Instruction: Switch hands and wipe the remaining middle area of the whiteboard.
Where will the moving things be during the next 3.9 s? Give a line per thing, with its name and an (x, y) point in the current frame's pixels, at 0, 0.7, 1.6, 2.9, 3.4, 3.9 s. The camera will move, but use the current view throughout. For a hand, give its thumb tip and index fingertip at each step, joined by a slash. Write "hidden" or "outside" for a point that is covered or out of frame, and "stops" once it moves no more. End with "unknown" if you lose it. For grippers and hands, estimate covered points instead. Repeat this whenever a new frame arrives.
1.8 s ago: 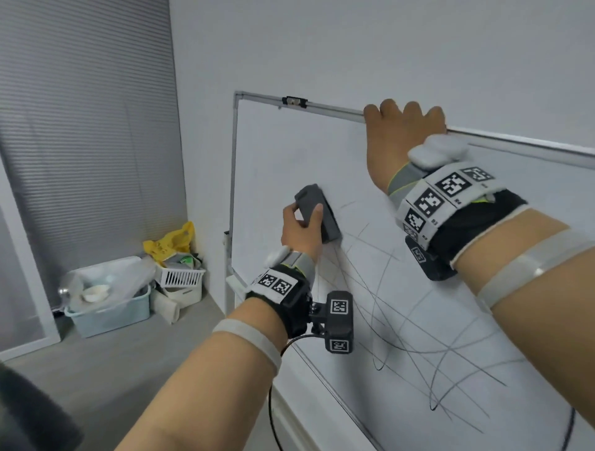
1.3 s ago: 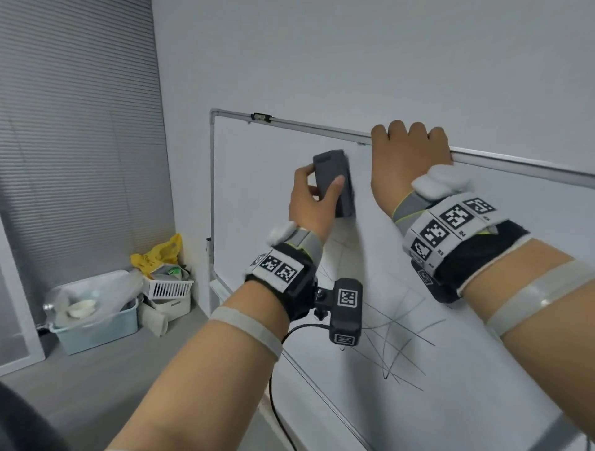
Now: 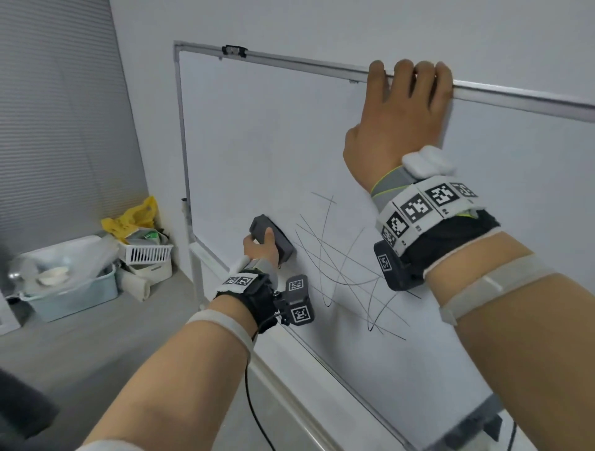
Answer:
dark gray whiteboard eraser: (273, 238) (283, 280) (284, 234) (332, 260) (393, 217) (342, 335)
left hand: (271, 222)/(258, 232) (281, 262)/(270, 271) (281, 226)/(270, 232) (332, 252)/(312, 260) (400, 209)/(363, 215) (343, 326)/(334, 339)
right hand: (366, 125)/(389, 71) (368, 131)/(389, 69) (379, 128)/(396, 71) (405, 129)/(400, 75) (477, 135)/(490, 95) (518, 149)/(524, 107)

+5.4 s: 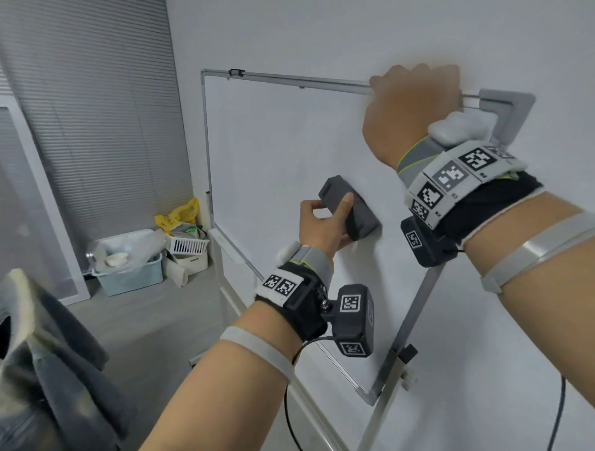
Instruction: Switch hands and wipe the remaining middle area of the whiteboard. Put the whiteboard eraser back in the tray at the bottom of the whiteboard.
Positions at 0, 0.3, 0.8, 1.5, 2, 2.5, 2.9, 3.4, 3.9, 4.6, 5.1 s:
dark gray whiteboard eraser: (351, 207) (340, 252) (330, 227) (293, 246) (271, 256) (255, 198) (245, 200) (234, 193) (242, 197) (215, 239) (224, 244)
left hand: (352, 201)/(332, 209) (345, 242)/(327, 245) (334, 220)/(318, 223) (290, 234)/(291, 251) (265, 245)/(268, 260) (254, 191)/(248, 199) (242, 192)/(240, 202) (233, 184)/(230, 194) (238, 192)/(238, 199) (209, 243)/(211, 238) (204, 253)/(205, 248)
right hand: (385, 96)/(384, 98) (420, 112)/(416, 94) (392, 123)/(399, 90) (336, 115)/(355, 82) (306, 102)/(321, 85) (292, 99)/(310, 80) (274, 99)/(291, 80) (259, 107)/(269, 79) (249, 117)/(258, 87) (213, 249)/(231, 255) (223, 253)/(227, 253)

